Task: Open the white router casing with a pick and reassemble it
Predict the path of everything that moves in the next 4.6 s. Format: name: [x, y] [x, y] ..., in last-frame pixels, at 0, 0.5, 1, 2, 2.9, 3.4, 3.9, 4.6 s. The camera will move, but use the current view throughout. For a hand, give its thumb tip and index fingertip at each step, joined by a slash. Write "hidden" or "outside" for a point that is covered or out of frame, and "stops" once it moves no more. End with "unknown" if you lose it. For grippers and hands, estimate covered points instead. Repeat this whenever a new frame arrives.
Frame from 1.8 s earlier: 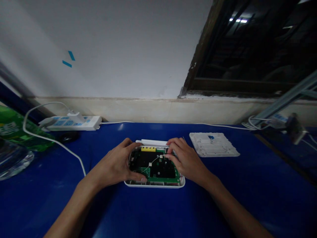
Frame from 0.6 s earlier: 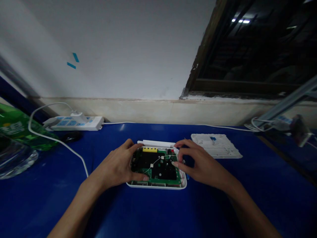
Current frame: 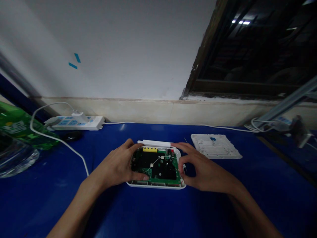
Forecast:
left hand: [147, 177]/[145, 148] [146, 178]/[145, 148] [146, 178]/[145, 147] [138, 181]/[146, 153] [138, 180]/[147, 147] [142, 160]/[144, 145] [145, 173]/[146, 149] [144, 170]/[143, 149]
right hand: [186, 174]/[181, 173] [193, 185]/[184, 185] [194, 187]/[181, 185] [189, 191]/[181, 187] [187, 191]/[177, 184] [174, 154]/[171, 153] [170, 158]/[168, 157] [171, 160]/[168, 156]

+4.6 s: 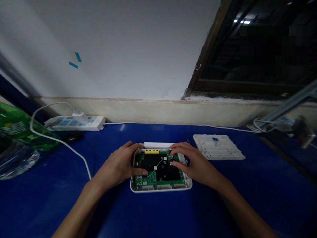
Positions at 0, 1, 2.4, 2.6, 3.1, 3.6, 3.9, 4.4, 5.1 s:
white router body with green circuit board: [160, 169] [161, 168] [166, 164] [169, 164] [158, 175] stops
white perforated router cover: [218, 147] [218, 147] [216, 147] [216, 146] [169, 150] [146, 147] [144, 156] stops
blue fiber cable connector: [191, 174] [191, 174] [191, 174] [191, 174] [191, 174] [191, 174] [195, 168] [174, 159] [163, 152]
left hand: [147, 171]/[146, 149] [151, 176]/[151, 148] [189, 164]/[191, 155] [189, 163]/[191, 155] [155, 134]/[151, 125] [136, 132]/[132, 124] [139, 136]/[137, 130] [139, 136]/[138, 133] [139, 136]/[138, 135]
right hand: [174, 161]/[171, 157] [172, 161]/[172, 157] [221, 145]/[218, 143] [221, 143]/[217, 143] [176, 145]/[172, 144] [185, 160]/[190, 157] [188, 158]/[185, 160] [178, 156]/[175, 152] [169, 152]/[167, 152]

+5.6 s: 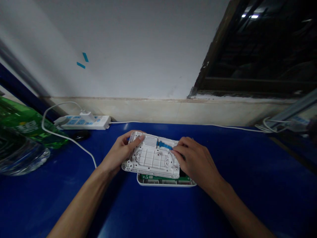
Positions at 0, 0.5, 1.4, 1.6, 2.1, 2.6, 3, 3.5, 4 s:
white router body with green circuit board: [167, 180] [167, 180] [167, 180] [167, 180] [167, 180] [167, 180] [168, 173] [168, 168] [168, 168]
white perforated router cover: [153, 155] [152, 156] [152, 160] [151, 159] [167, 126] [164, 154] [166, 162] stops
left hand: [147, 137]/[147, 134] [146, 136]/[146, 135] [147, 138]/[147, 136] [146, 137]/[147, 133] [121, 120]/[140, 124] [151, 145]/[147, 137] [152, 146]/[151, 132] [154, 189]/[162, 151] [155, 186]/[163, 146]
right hand: [175, 151]/[174, 155] [173, 148]/[172, 151] [171, 150]/[167, 150] [169, 149]/[165, 144] [179, 140]/[184, 136] [177, 173]/[170, 145] [180, 188]/[170, 153] [177, 185]/[169, 157] [175, 180]/[169, 157]

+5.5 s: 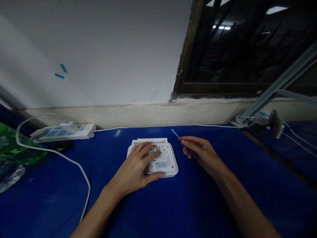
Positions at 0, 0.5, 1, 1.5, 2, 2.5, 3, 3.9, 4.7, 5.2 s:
small red and clear screwdriver: [182, 141] [204, 149] [201, 151] [188, 146] [183, 148] [184, 148] [184, 147] [190, 153] [192, 158] [202, 157]
left hand: [163, 176]/[163, 153] [163, 175]/[163, 152] [163, 174]/[164, 152] [163, 175]/[163, 152] [163, 175]/[163, 152] [163, 175]/[163, 153] [163, 175]/[164, 153] [166, 170]/[161, 148] [159, 172]/[161, 149] [159, 161]/[154, 144]
right hand: [182, 142]/[179, 139] [201, 150]/[199, 148] [198, 151]/[197, 150] [186, 147]/[185, 145] [180, 148]/[180, 147] [180, 148]/[180, 147] [182, 146]/[181, 146] [188, 154]/[186, 153] [188, 158]/[188, 158] [199, 156]/[199, 156]

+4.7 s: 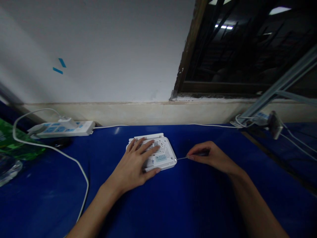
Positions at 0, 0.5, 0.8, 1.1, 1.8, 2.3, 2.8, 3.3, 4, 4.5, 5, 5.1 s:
white router body with green circuit board: [151, 156] [149, 158] [156, 158] [156, 151] stops
white perforated router cover: [151, 155] [151, 157] [158, 156] [159, 149] stops
small red and clear screwdriver: [191, 157] [201, 155] [198, 154] [190, 156] [190, 160] [185, 175] [182, 168] [189, 168] [186, 159] [190, 154] stops
left hand: [158, 170]/[160, 147] [158, 159]/[154, 142] [161, 183]/[157, 146] [166, 170]/[158, 142] [166, 171]/[158, 143] [162, 171]/[164, 149] [157, 170]/[163, 150] unknown
right hand: [188, 157]/[187, 156] [199, 155]/[198, 155] [196, 154]/[195, 153] [187, 157]/[186, 156] [186, 161]/[185, 160] [184, 178]/[182, 176] [179, 169]/[178, 169] [186, 170]/[185, 168] [184, 160]/[183, 159] [187, 155]/[186, 154] [189, 152]/[187, 152] [189, 152]/[187, 152]

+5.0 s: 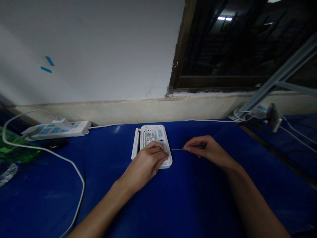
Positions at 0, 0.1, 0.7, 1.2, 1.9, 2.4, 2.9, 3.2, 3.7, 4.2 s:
small red and clear screwdriver: [187, 149] [187, 148] [188, 151] [172, 153] [168, 149] stops
left hand: [168, 159]/[172, 159] [169, 160]/[172, 161] [165, 167]/[166, 154] [153, 172]/[153, 145] [152, 170]/[153, 144] stops
right hand: [185, 148]/[184, 148] [185, 148]/[184, 148] [184, 152]/[184, 151] [174, 153]/[172, 158] [166, 153]/[163, 141] [168, 152]/[163, 137] [169, 152]/[162, 142] [169, 150]/[160, 140] [171, 147]/[162, 138] [170, 149]/[165, 141]

